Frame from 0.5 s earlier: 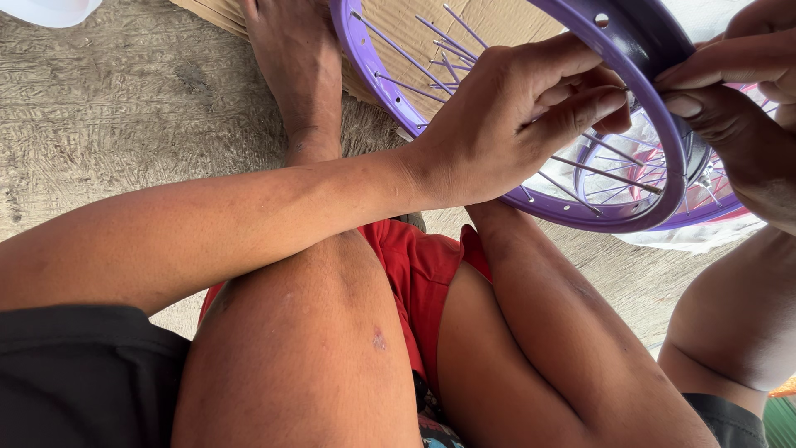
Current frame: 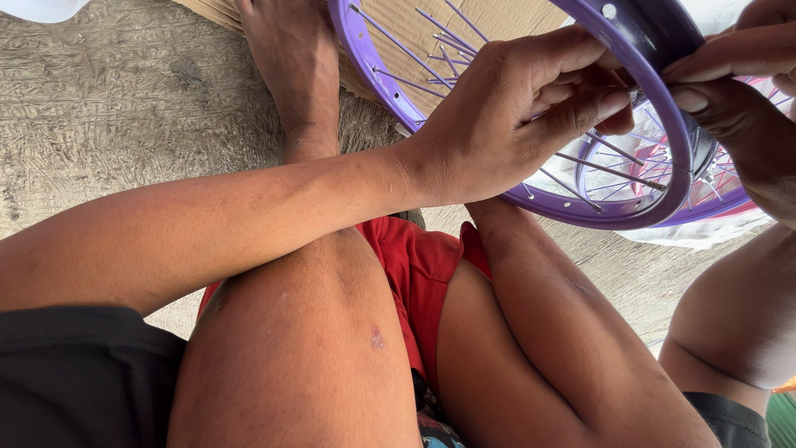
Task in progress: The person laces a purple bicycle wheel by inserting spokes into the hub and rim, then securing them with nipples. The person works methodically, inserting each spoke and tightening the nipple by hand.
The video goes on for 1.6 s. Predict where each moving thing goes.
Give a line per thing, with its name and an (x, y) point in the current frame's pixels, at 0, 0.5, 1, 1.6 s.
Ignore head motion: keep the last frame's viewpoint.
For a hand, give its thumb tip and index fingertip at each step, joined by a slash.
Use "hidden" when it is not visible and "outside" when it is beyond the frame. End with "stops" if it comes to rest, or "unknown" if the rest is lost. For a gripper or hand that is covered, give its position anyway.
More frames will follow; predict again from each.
left hand: (618, 107)/(641, 76) (624, 100)/(647, 56) (629, 104)/(649, 69) (634, 107)/(646, 70)
right hand: (671, 94)/(661, 87) (669, 95)/(683, 78) (672, 96)/(669, 88) (687, 104)/(681, 91)

